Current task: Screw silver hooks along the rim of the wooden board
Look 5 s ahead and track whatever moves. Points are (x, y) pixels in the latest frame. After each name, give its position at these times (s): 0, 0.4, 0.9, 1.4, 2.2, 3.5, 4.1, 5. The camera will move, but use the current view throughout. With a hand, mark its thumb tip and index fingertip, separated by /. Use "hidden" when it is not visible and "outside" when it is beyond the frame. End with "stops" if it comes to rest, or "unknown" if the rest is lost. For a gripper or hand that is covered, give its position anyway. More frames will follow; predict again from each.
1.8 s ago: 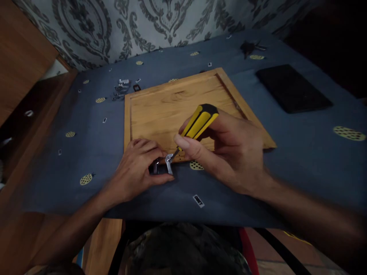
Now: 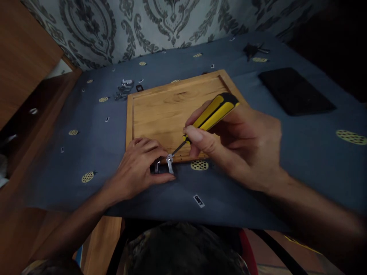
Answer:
yellow and black screwdriver: (205, 122) (193, 129) (190, 131) (187, 134) (183, 137) hidden (189, 137) (199, 129)
left hand: (173, 173)/(167, 161) (175, 174)/(168, 160) (175, 175)/(167, 161) (177, 176)/(168, 161) (176, 175)/(171, 159) (177, 175)/(171, 161) (176, 175)/(173, 159) (164, 184)/(161, 156)
right hand: (175, 135)/(191, 137) (168, 141)/(187, 144) (168, 142)/(184, 146) (170, 144)/(177, 147) (155, 151)/(179, 147) unknown

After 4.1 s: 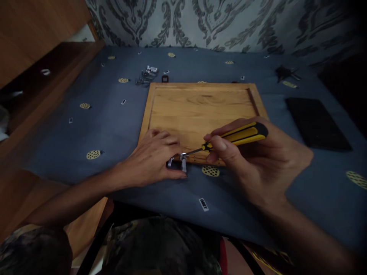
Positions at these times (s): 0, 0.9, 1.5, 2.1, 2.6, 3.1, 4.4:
yellow and black screwdriver: (229, 140) (245, 134) (250, 134) (251, 126) (243, 126) (245, 127) hidden
left hand: (184, 174)/(184, 158) (172, 180)/(175, 152) (174, 174)/(171, 156) (140, 119)/(140, 119) (161, 180)/(165, 149) (162, 175)/(159, 154) (140, 86)/(137, 80)
right hand: (203, 135)/(209, 140) (217, 128)/(225, 138) (220, 127)/(227, 137) (222, 122)/(229, 130) stops

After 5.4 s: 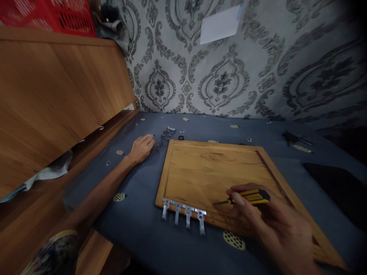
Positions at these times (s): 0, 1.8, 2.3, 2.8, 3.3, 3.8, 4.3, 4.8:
yellow and black screwdriver: (244, 199) hidden (245, 244) (249, 244) (247, 254) (241, 264) stops
left hand: (156, 145)/(154, 143) (213, 251)/(205, 218) (221, 259)/(210, 223) (219, 246)/(209, 223) (216, 247)/(206, 224) (216, 241)/(208, 226) (214, 240)/(208, 227) (208, 249)/(199, 215)

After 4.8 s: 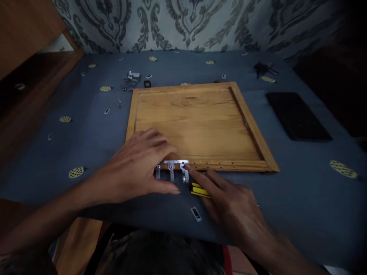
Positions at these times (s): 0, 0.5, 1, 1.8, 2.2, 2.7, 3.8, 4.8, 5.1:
yellow and black screwdriver: (204, 192) (203, 191) (205, 193) (206, 198) (207, 197) (291, 160) (239, 152) (233, 151) (235, 152)
left hand: (179, 191)/(170, 164) (184, 193)/(175, 169) (184, 181)/(181, 170) (182, 179)/(180, 172) (184, 181)/(180, 170) (186, 184)/(183, 169) (180, 177)/(173, 157) (102, 113)/(103, 113) (104, 115)/(106, 115)
right hand: (212, 185)/(185, 166) (211, 185)/(185, 167) (208, 184)/(184, 167) (211, 186)/(187, 171) (211, 187)/(187, 171) (258, 143)/(237, 160) (196, 136)/(207, 162) (204, 134)/(207, 158) (205, 133)/(206, 155)

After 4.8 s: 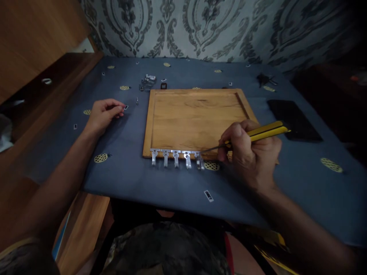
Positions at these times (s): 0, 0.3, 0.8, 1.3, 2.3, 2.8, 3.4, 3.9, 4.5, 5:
yellow and black screwdriver: (249, 137) (251, 138) (249, 137) (252, 137) (255, 137) (260, 139) (263, 139) (262, 141) stops
left hand: (123, 108)/(124, 108) (124, 110)/(126, 110) (133, 116)/(135, 117) (138, 103)/(135, 98) (135, 104)/(134, 105) (194, 147)/(193, 150) (193, 147)/(195, 152) (195, 149)/(194, 152) (197, 149)/(193, 152) (201, 148)/(197, 151)
right hand: (229, 122)/(224, 146) (229, 121)/(223, 144) (232, 121)/(223, 145) (238, 121)/(227, 149) (238, 122)/(227, 146) (239, 125)/(230, 149) (243, 123)/(232, 148) (239, 123)/(230, 149) (234, 126)/(230, 150) (241, 125)/(231, 150)

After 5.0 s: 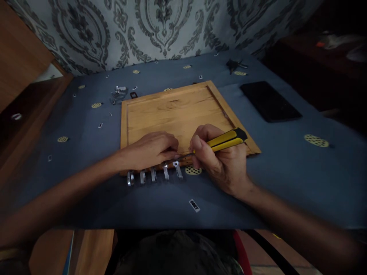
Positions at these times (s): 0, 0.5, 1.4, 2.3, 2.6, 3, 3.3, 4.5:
yellow and black screwdriver: (216, 144) (218, 144) (213, 146) (216, 145) (216, 145) (214, 146) (215, 145) (204, 133)
left hand: (178, 153)/(176, 156) (177, 154)/(174, 157) (177, 150)/(175, 156) (184, 185)/(169, 164) (185, 183)/(171, 164) (186, 183)/(171, 164) (185, 182)/(171, 165) (185, 182)/(174, 167)
right hand: (186, 135)/(197, 155) (183, 135)/(196, 154) (184, 137)/(195, 154) (188, 137)/(195, 155) (186, 136)/(196, 157) (185, 135)/(197, 157) (185, 136)/(197, 157) (174, 124)/(189, 148)

